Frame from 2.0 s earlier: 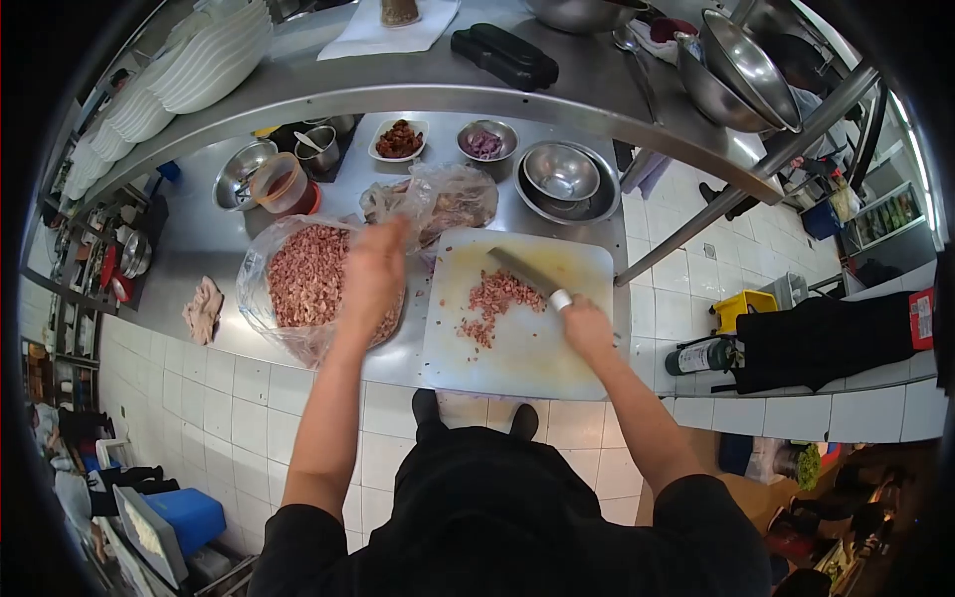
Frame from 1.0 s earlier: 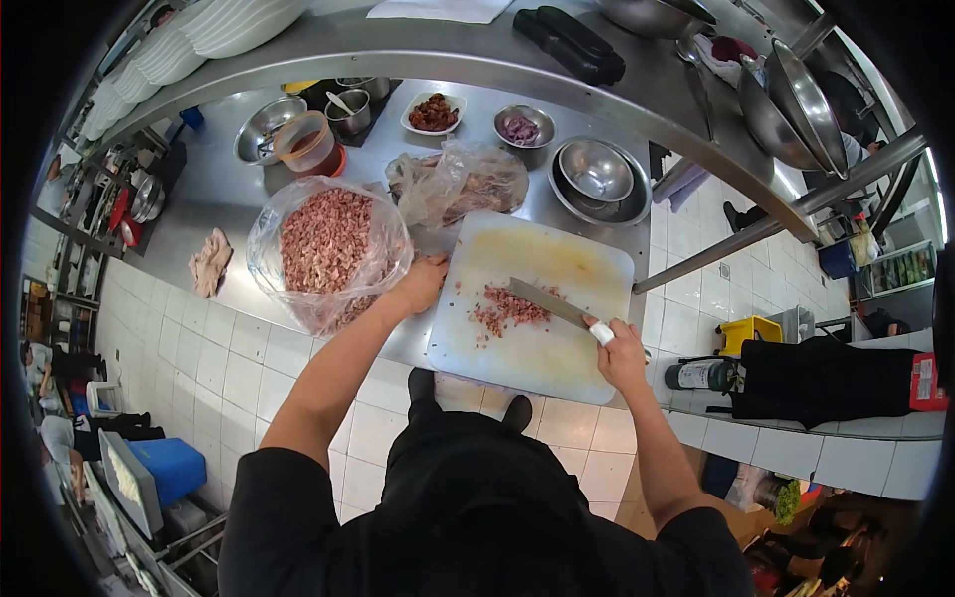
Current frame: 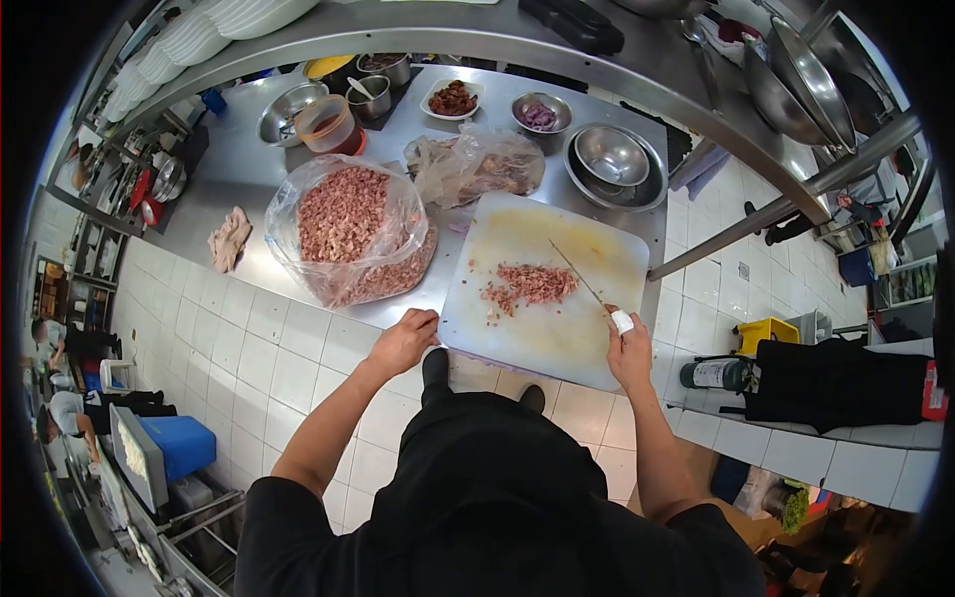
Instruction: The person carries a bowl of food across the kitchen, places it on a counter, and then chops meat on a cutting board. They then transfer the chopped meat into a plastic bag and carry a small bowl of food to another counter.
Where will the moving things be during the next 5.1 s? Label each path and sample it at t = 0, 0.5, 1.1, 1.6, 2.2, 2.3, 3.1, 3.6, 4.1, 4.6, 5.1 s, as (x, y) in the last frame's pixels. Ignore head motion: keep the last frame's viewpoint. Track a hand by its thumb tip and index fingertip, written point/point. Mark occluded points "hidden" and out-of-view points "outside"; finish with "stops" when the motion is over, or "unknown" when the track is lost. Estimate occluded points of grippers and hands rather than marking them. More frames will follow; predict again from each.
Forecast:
steel cleaver: (592, 291) (624, 280) (588, 254) (582, 291) (574, 309) (588, 328) (555, 342) (485, 263) (499, 270) stops
small pile of chopped meat: (528, 285) (528, 285) (545, 280) (536, 290) (546, 293) (547, 295) (550, 295) (338, 207) hidden hidden hidden
small steel bowl: (540, 115) (540, 115) (540, 115) (540, 115) (540, 115) (540, 115) (540, 115) (540, 115) (518, 103) (497, 93) (477, 85)
sliced red onions: (539, 115) (539, 115) (539, 115) (539, 115) (539, 115) (539, 115) (539, 115) (539, 115) (513, 103) (487, 92) (461, 83)
left hand: (435, 342)/(440, 325) (436, 355)/(441, 347) (532, 306)/(540, 299) (503, 280)/(494, 254) (541, 331)/(546, 262) (533, 339)/(553, 268) (559, 285)/(555, 272) (365, 186)/(341, 175) (345, 173)/(337, 158) (325, 176)/(325, 167) (327, 188)/(328, 176)
right hand: (614, 328)/(608, 307) (636, 324)/(639, 311) (598, 307)/(599, 300) (612, 338)/(596, 314) (574, 358)/(574, 359) (589, 371)/(588, 377) (548, 365)/(545, 378) (522, 304)/(526, 292) (537, 131)/(547, 143) (504, 81)/(511, 81) (469, 61)/(474, 53)

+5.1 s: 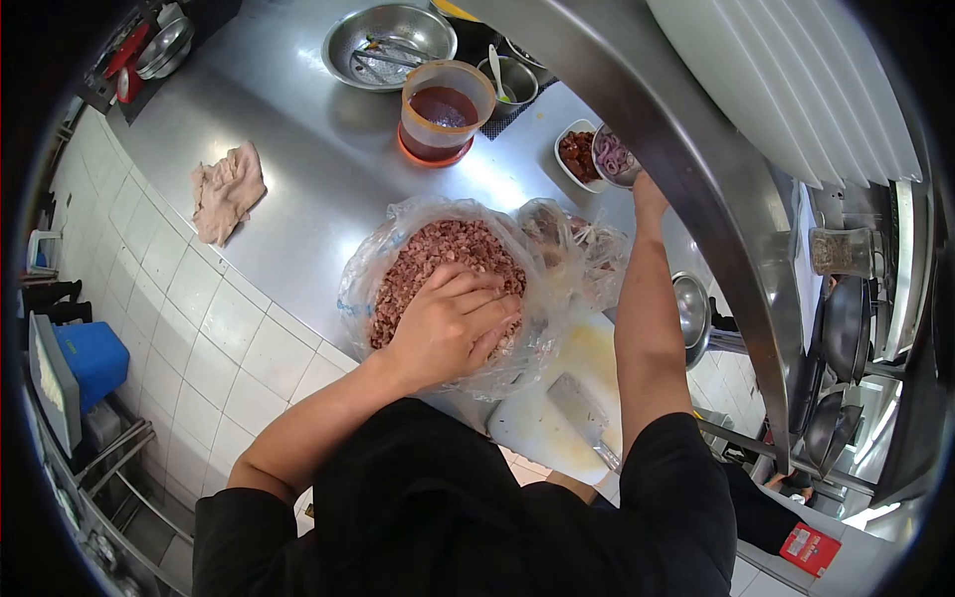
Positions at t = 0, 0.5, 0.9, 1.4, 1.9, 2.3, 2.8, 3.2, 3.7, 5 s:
small steel bowl: (616, 155) (616, 148) (619, 153) (642, 196) (693, 282) hidden hidden hidden hidden hidden
sliced red onions: (613, 154) (585, 154) (585, 154) (585, 154) (585, 154) (585, 154) (585, 154) (585, 154) (587, 157) (593, 159)
small white paper slip: hidden hidden hidden hidden hidden hidden hidden (645, 147) (617, 170) (625, 201)
left hand: (503, 321)/(513, 308) (486, 361)/(495, 351) (444, 391)/(457, 382) (416, 406)/(426, 400) (295, 377)/(301, 371) (277, 338)/(283, 332) (227, 388)/(225, 385) (229, 423)/(227, 424) (230, 429)/(226, 427) (207, 407)/(206, 408)
right hand: (649, 154)/(655, 144) (650, 146)/(661, 132) (662, 160)/(674, 153) (673, 214)/(675, 211) (699, 290)/(701, 287) (677, 243)/(667, 237) (633, 189)/(639, 193) (636, 151)/(640, 152) (620, 169)/(628, 174) (610, 192)/(613, 195)

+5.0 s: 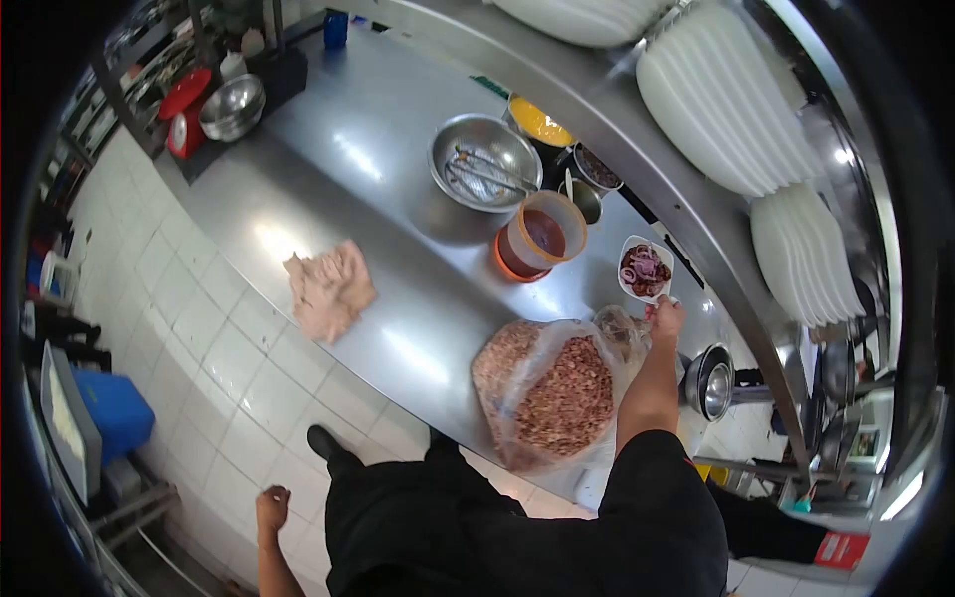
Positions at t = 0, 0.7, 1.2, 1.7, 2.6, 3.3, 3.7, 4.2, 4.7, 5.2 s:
sliced red onions: (645, 267) (229, 221) (77, 233) hidden hidden hidden hidden hidden hidden hidden
white square bowl of food: (646, 270) (212, 221) (65, 230) hidden hidden hidden hidden hidden hidden hidden
small white paper slip: (670, 300) (261, 233) (78, 202) hidden hidden hidden (51, 284) (76, 330) (137, 403) (252, 502)
left hand: (287, 491)/(283, 492) (143, 326)/(149, 325) (108, 414)/(112, 422) (52, 309)/(55, 309) (44, 270)/(47, 274) (58, 243)/(62, 243) (55, 225)/(60, 228) (111, 214)/(117, 207) (152, 248)/(150, 249) (320, 333)/(342, 296)
right hand: (659, 294)/(660, 295) (251, 239)/(248, 244) (76, 212)/(76, 215) unknown

